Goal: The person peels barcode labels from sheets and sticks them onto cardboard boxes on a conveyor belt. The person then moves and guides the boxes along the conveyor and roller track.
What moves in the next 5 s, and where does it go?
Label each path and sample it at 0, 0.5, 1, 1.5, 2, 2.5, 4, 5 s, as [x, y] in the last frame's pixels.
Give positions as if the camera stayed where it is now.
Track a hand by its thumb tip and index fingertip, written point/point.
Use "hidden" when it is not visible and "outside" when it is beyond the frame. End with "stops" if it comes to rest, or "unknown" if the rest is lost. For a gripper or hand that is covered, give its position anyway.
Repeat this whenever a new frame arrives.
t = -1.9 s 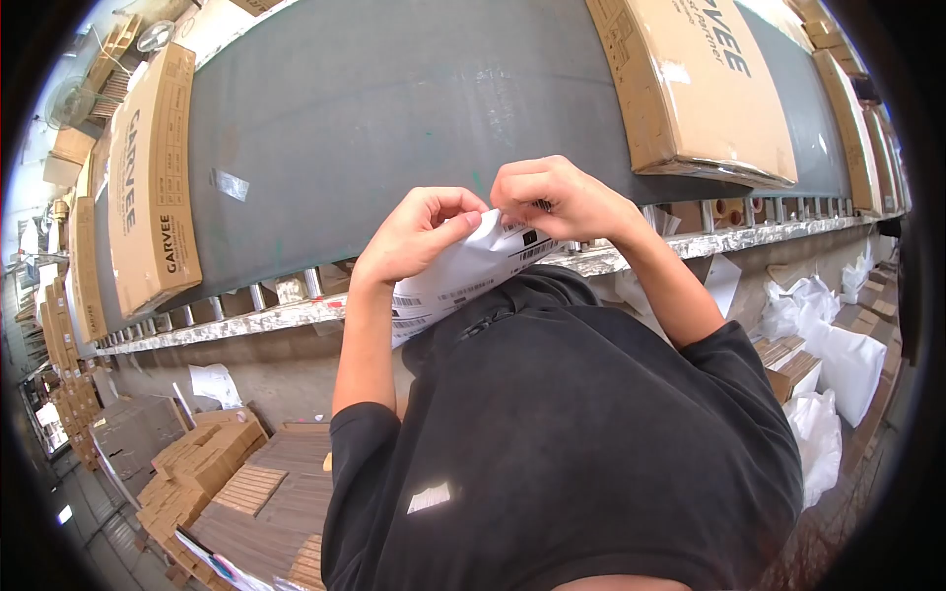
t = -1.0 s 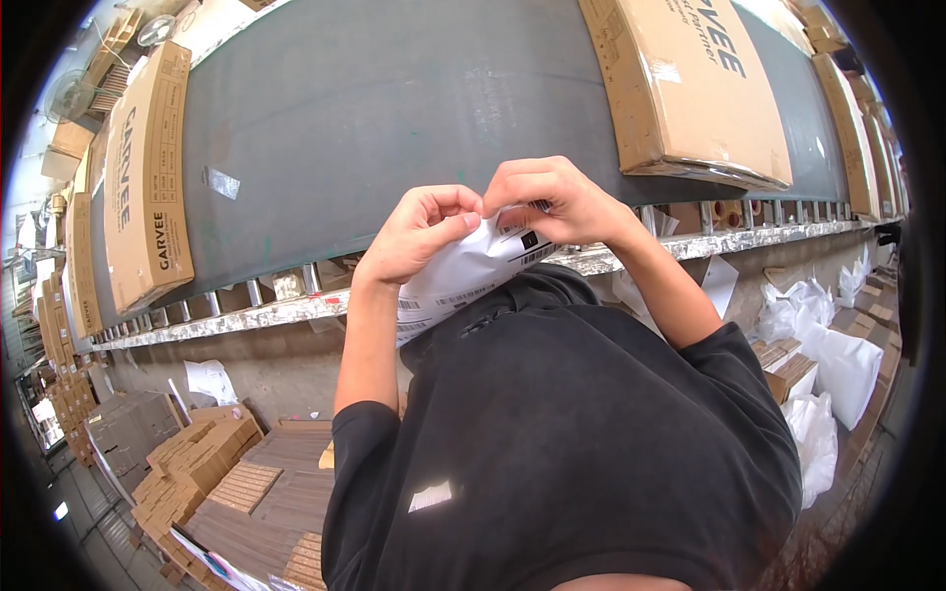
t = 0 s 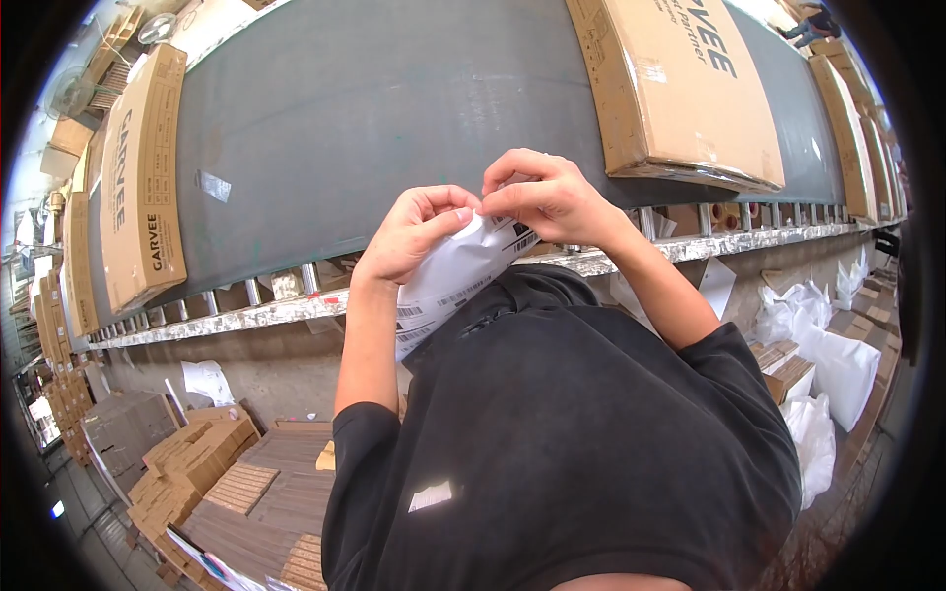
white barcode label sheet: [452, 275] [449, 275] [438, 253] [362, 273] [364, 272] [373, 270] [371, 268] [408, 234]
small barcode label: [517, 229] [511, 214] [538, 137] [554, 92] [583, 117] [577, 115] [565, 103] [500, 110]
left hand: [471, 214]/[481, 215] [473, 211]/[483, 211] [416, 197]/[423, 196] [297, 241]/[304, 236] [314, 239]/[322, 236] [344, 217]/[349, 211] [342, 222]/[348, 217] [399, 198]/[404, 189]
right hand: [507, 213]/[494, 212] [509, 213]/[501, 209] [507, 219]/[503, 212] [558, 69]/[559, 40] [552, 85]/[561, 83] [549, 78]/[564, 79] [540, 157]/[540, 125] [478, 255]/[474, 235]

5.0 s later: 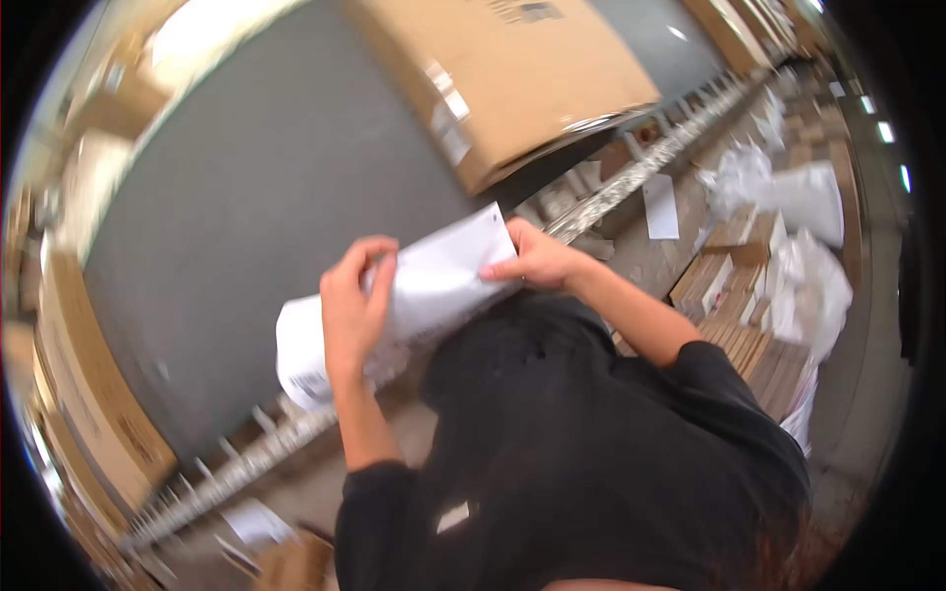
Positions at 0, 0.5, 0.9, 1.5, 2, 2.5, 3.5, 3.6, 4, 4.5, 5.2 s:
white barcode label sheet: [414, 293] [686, 260] [755, 242] [783, 208] [790, 167] [802, 157] [791, 103] [788, 97] [774, 81] [721, 83] [717, 109]
small barcode label: hidden hidden hidden hidden hidden hidden hidden hidden [792, 89] [781, 57] [744, 60]
left hand: [393, 263]/[391, 252] [593, 226]/[589, 207] [736, 196]/[732, 201] [778, 199]/[774, 203] [787, 161]/[783, 162] [799, 151]/[797, 151] [787, 97]/[785, 98] [784, 91]/[781, 92] [756, 68]/[753, 69] [735, 89]/[734, 91] [738, 135]/[734, 137]
right hand: [485, 279]/[469, 263] [742, 279]/[739, 268] [777, 260]/[798, 257] [779, 220]/[784, 216] [788, 175]/[791, 174] [801, 165]/[805, 164] [791, 110]/[794, 109] [789, 105]/[792, 105] [792, 95]/[795, 96] [754, 47]/[752, 36] [725, 50]/[722, 45]

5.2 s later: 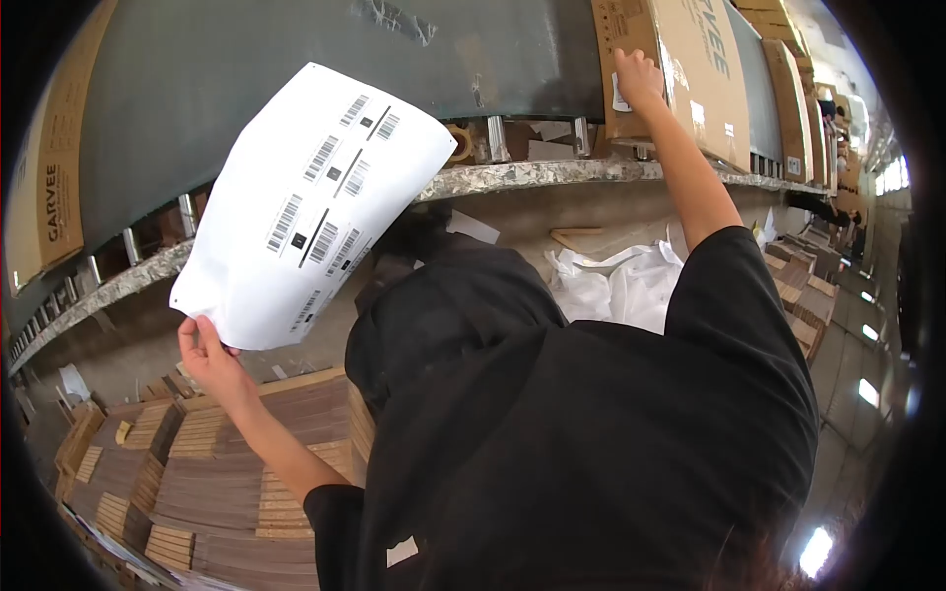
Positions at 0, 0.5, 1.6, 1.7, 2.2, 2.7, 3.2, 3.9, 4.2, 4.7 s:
white barcode label sheet: [303, 207] [306, 210] [299, 191] [318, 189] [431, 251] [446, 155] [446, 232] [425, 261] [421, 265] [435, 279]
small barcode label: [621, 92] [641, 102] stops
small barcode label: hidden hidden hidden hidden hidden hidden [529, 255] [517, 265] [516, 270] [528, 276]
left hand: [198, 317]/[203, 313] [200, 319]/[204, 315] [159, 313]/[158, 265] [171, 298]/[174, 247] [282, 236]/[371, 172] [424, 241]/[406, 175] [369, 271]/[366, 184] [278, 245]/[349, 170] [276, 247]/[344, 171] [272, 256]/[358, 165]
right hand: [625, 71]/[623, 57] [627, 57]/[620, 36] [544, 210]/[525, 178] [506, 213]/[471, 173] [498, 244]/[503, 239] [494, 207]/[496, 185] [527, 232]/[524, 224] [501, 245]/[508, 239] [502, 249]/[502, 245] [506, 251]/[510, 245]

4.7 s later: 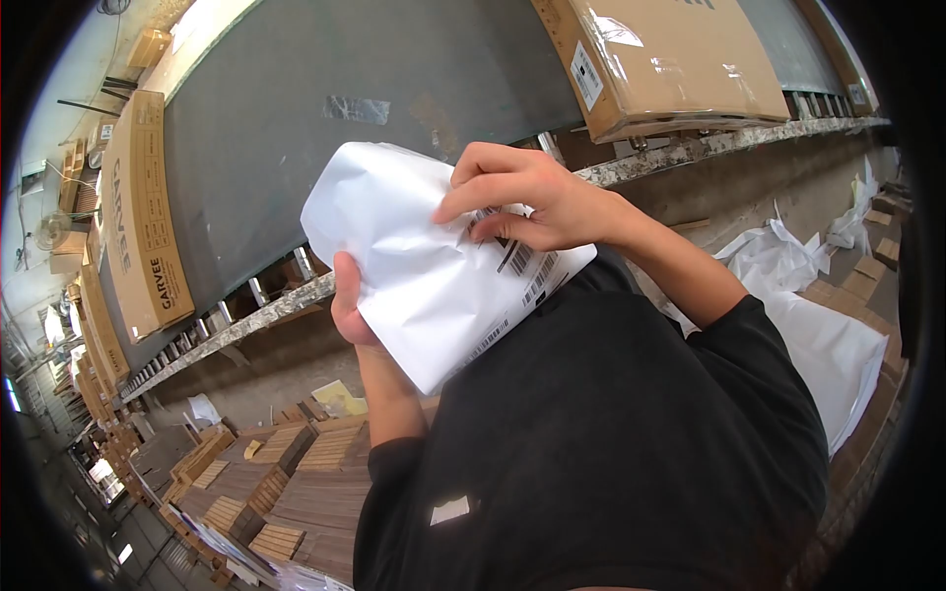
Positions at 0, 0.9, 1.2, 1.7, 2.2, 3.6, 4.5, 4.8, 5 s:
white barcode label sheet: [429, 263] [464, 261] [462, 233] [490, 188] [346, 161] [340, 172] [418, 215] [433, 258] [520, 277]
small barcode label: [508, 253] [514, 249] [501, 226] [558, 196] [646, 190] [584, 133] stops
left hand: [326, 260]/[379, 200] [356, 257]/[407, 206] [359, 255]/[403, 214] [320, 244]/[355, 208] [258, 248]/[279, 224] [244, 175]/[274, 162] [288, 161]/[336, 150] [344, 177]/[397, 172] [355, 183]/[393, 156]
right hand: [476, 235]/[458, 228] [498, 226]/[487, 225] [500, 224]/[520, 205] [626, 198]/[609, 174] [662, 191]/[669, 191] [540, 186]/[569, 162] [568, 270]/[556, 193] [537, 257]/[528, 202] [613, 290]/[621, 239]

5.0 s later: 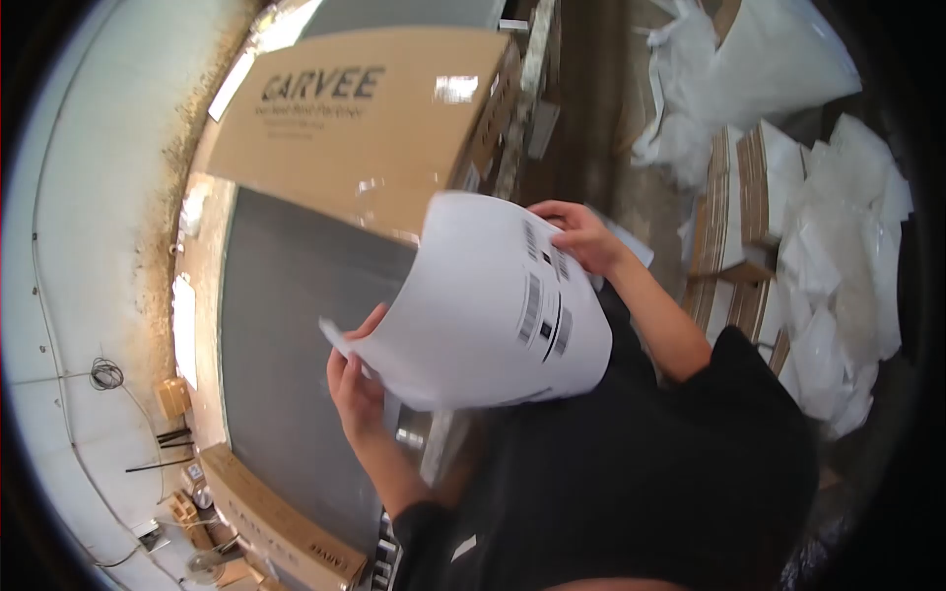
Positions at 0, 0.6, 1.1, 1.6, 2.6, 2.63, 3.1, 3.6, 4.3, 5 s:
white barcode label sheet: [488, 307] [701, 105] [688, 26] outside outside outside outside outside hidden hidden
small barcode label: hidden [716, 158] [711, 63] outside outside outside outside outside hidden hidden
left hand: [348, 354]/[357, 323] [658, 135]/[589, 59] [647, 50]/[637, 50] outside outside outside outside outside unknown
right hand: [552, 244]/[526, 213] [743, 81]/[727, 46] [721, 13]/outside outside outside outside outside outside unknown

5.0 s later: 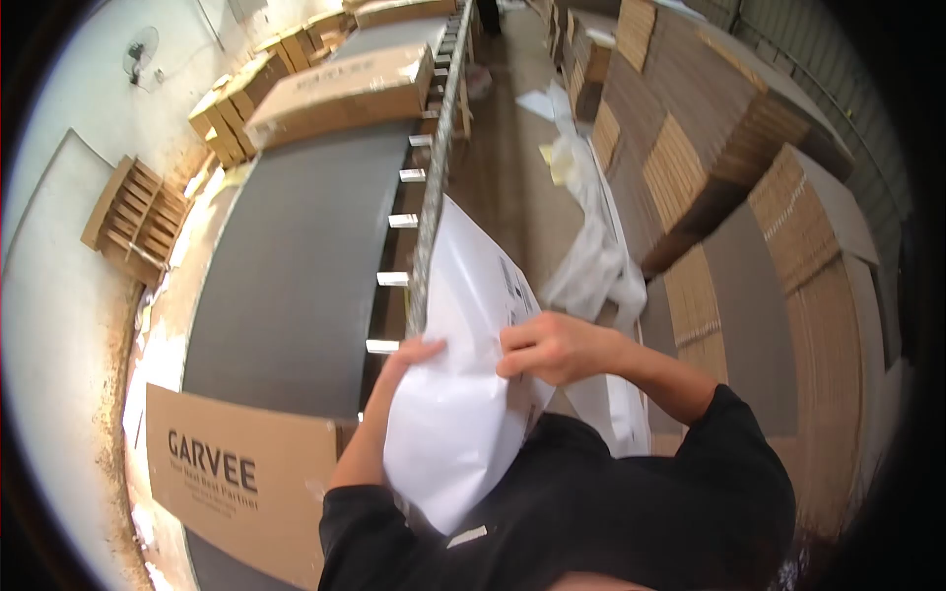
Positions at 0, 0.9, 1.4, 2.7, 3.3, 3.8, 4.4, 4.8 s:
white barcode label sheet: [466, 369] [426, 218] [405, 269] [384, 267] [389, 263] [380, 252] [390, 222] [357, 256]
small barcode label: [514, 343] [506, 73] [417, 95] [394, 109] [394, 114] [388, 115] [380, 116] [381, 119]
left hand: [446, 348]/[456, 336] [371, 227]/[372, 227] [357, 282]/[350, 290] [352, 277]/[348, 286] [354, 265]/[348, 276] [358, 244]/[351, 257] [369, 242]/[357, 254] [350, 271]/[337, 280]
right hand: [523, 362]/[511, 373] [514, 82]/[513, 65] [416, 86]/[405, 78] [373, 122]/[371, 119] [370, 123]/[370, 120] [391, 133]/[382, 134] [400, 123]/[392, 123] [403, 122]/[401, 117]

